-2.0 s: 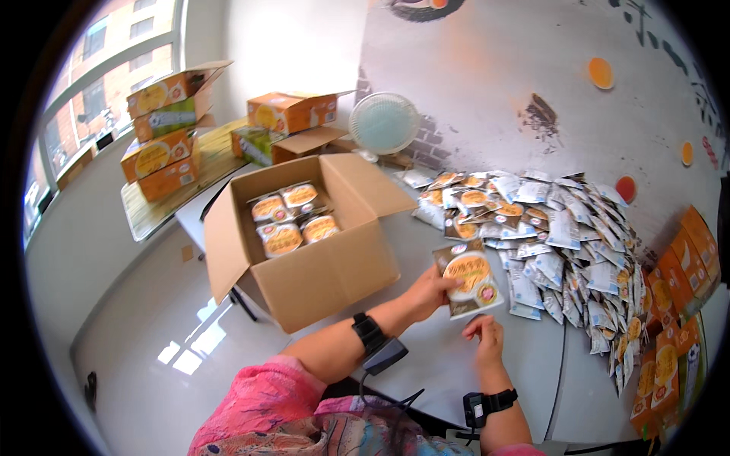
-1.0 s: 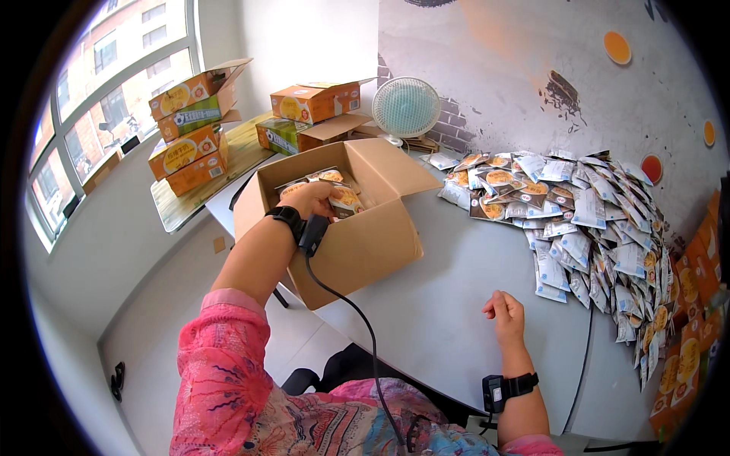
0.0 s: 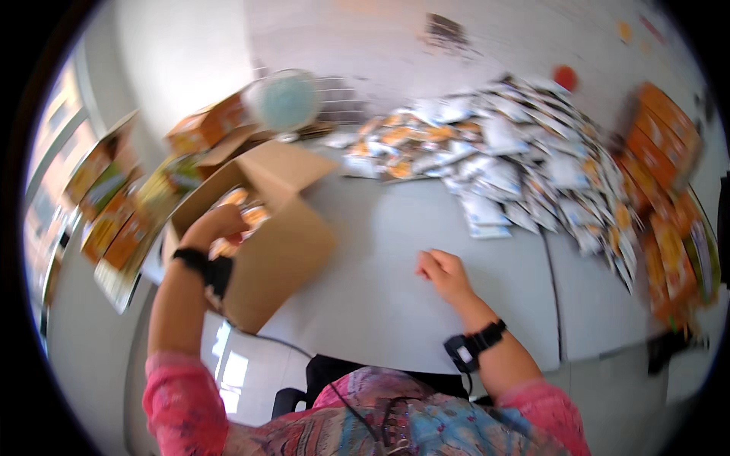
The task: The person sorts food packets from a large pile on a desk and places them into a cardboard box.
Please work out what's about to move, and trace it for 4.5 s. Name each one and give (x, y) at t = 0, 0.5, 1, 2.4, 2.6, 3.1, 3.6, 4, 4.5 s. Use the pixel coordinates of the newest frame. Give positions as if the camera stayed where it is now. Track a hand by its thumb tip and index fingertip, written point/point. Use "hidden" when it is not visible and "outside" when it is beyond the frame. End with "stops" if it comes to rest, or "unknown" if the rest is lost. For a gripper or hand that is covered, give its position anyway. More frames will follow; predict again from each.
brown and white walnut milk packet: (484, 211) (484, 211) (485, 210) (420, 240) (429, 251) (441, 246) (419, 244) (419, 254) (422, 242)
left hand: (247, 227)/(240, 234) (365, 207)/(370, 213) (409, 237)/(415, 241) (427, 258)/(430, 242) (431, 271)/(437, 252) (420, 249)/(428, 244) (384, 215)/(396, 230) (386, 215)/(399, 234) (389, 218)/(394, 239)
right hand: (422, 255)/(422, 271) (496, 228)/(494, 222) (477, 221)/(468, 216) (466, 232)/(462, 222) (465, 229)/(453, 233) (476, 226)/(460, 235) (456, 234)/(440, 244) (451, 237)/(435, 247) (458, 234)/(434, 242)

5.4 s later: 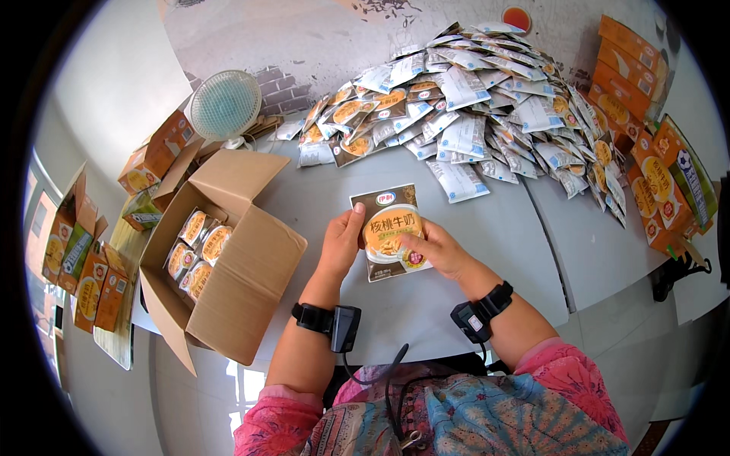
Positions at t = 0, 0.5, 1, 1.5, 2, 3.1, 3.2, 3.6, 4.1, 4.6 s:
brown and white walnut milk packet: (391, 231) (384, 234) (415, 208) (415, 206) (405, 212) (159, 262) (164, 262) (185, 249) (175, 260) (175, 260)
left hand: (356, 203)/(369, 229) (350, 204)/(362, 226) (391, 210)/(403, 219) (390, 207)/(404, 213) (398, 209)/(401, 200) (167, 247)/(170, 250) (171, 248)/(175, 251) (176, 261)/(177, 257) (171, 262)/(168, 253) (226, 179)/(230, 163)
right hand: (403, 235)/(391, 226) (394, 252)/(386, 230) (418, 224)/(418, 208) (419, 222)/(418, 205) (428, 210)/(416, 202) (419, 212)/(404, 208) (419, 213)/(404, 208) (421, 212)/(404, 210) (440, 197)/(433, 190) (475, 192)/(478, 186)

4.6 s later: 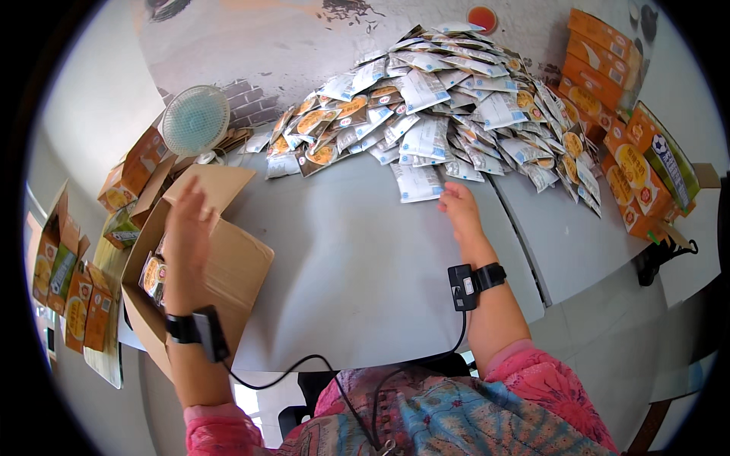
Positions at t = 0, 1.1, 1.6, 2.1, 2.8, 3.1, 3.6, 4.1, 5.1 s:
brown and white walnut milk packet: (417, 181) (405, 183) (373, 207) (365, 241) (323, 228) (340, 223) (351, 214) (353, 222) (375, 247)
left hand: (197, 192)/(201, 177) (343, 232)/(351, 228) (359, 242)/(351, 217) (347, 225)/(360, 215) (293, 216)/(314, 210) (306, 216)/(324, 211) (341, 228)/(358, 220) (327, 227)/(350, 217) (361, 244)/(376, 226)
right hand: (443, 193)/(446, 187) (422, 205)/(423, 203) (402, 201)/(405, 197) (394, 207)/(394, 207) (364, 239)/(366, 253) (387, 210)/(383, 227) (400, 198)/(393, 222) (409, 196)/(404, 220) (416, 189)/(402, 207)

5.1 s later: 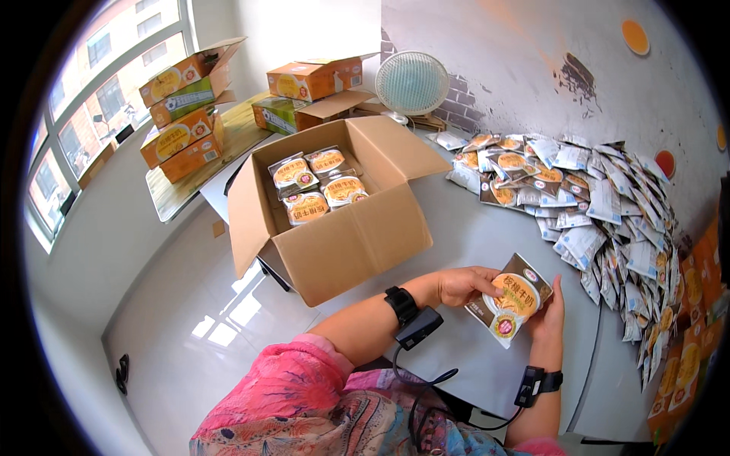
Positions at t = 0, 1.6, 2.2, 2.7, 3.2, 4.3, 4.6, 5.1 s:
brown and white walnut milk packet: (510, 300) (337, 157) (338, 163) stops
brown and white walnut milk packet: (581, 245) (581, 245) (581, 245) (581, 245) (581, 245) (579, 240) (549, 255) (507, 267)
left hand: (503, 290)/(516, 284) (323, 154)/(324, 156) (325, 144)/(323, 132) (431, 158)/(442, 153) (481, 250)/(491, 254) (481, 250)/(492, 255) (488, 266)/(494, 253) (496, 290)/(505, 268)

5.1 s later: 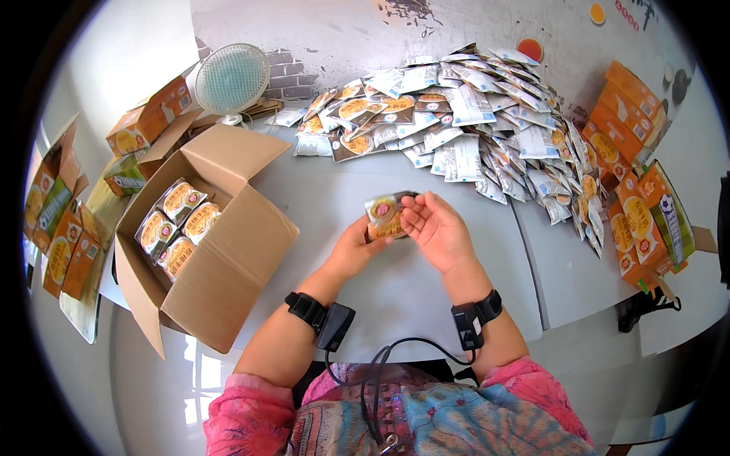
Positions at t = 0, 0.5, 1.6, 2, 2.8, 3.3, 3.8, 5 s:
brown and white walnut milk packet: (389, 214) (399, 227) (387, 242) (390, 246) (406, 224) stops
left hand: (390, 241)/(389, 215) (394, 244)/(396, 225) (362, 204)/(371, 207) (361, 207)/(369, 210) (388, 231)/(395, 234) (391, 234)/(396, 237) (397, 247)/(404, 246) (373, 208)/(395, 235)
right hand: (434, 195)/(427, 201) (431, 192)/(412, 193) (414, 204)/(404, 207) (403, 207)/(397, 211) (432, 200)/(422, 200) (435, 201)/(423, 200) (436, 202)/(423, 201) (431, 201)/(414, 198)

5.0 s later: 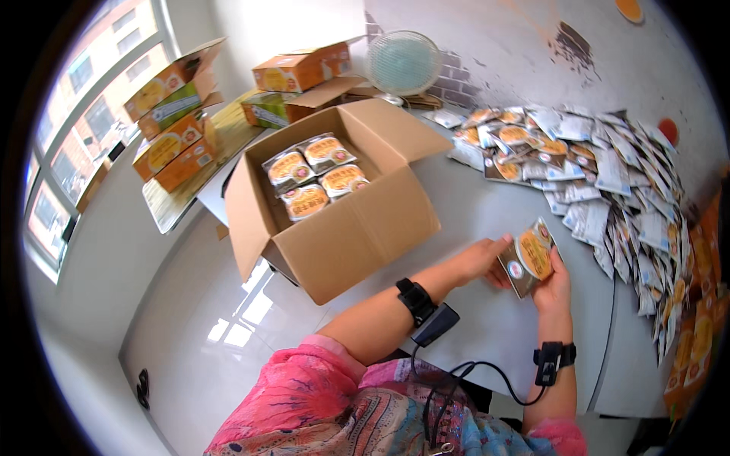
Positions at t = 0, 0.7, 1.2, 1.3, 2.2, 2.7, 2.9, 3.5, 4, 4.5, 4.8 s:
brown and white walnut milk packet: (528, 258) (514, 271) (313, 144) (291, 162) (305, 192) (302, 193) stops
brown and white walnut milk packet: (611, 171) (611, 171) (611, 171) (611, 171) (611, 171) (611, 171) (611, 171) (611, 171) (609, 170) (605, 171) (545, 210)
left hand: (508, 233)/(514, 266) (521, 258)/(520, 242) (301, 133)/(308, 128) (286, 145)/(290, 142) (309, 214)/(324, 183) (305, 205)/(314, 189) (342, 178)/(351, 143) (492, 235)/(500, 236) (503, 251)/(508, 254) (505, 250)/(509, 253) (500, 233)/(513, 247)
right hand: (554, 247)/(540, 238) (558, 237)/(536, 235) (559, 239)/(546, 235) (559, 240)/(547, 236) (558, 242)/(548, 237) (552, 244)/(545, 242) (549, 241)/(540, 238) (573, 240)/(564, 235) (624, 185)/(614, 193) (621, 182)/(617, 186) (575, 220)/(567, 220)

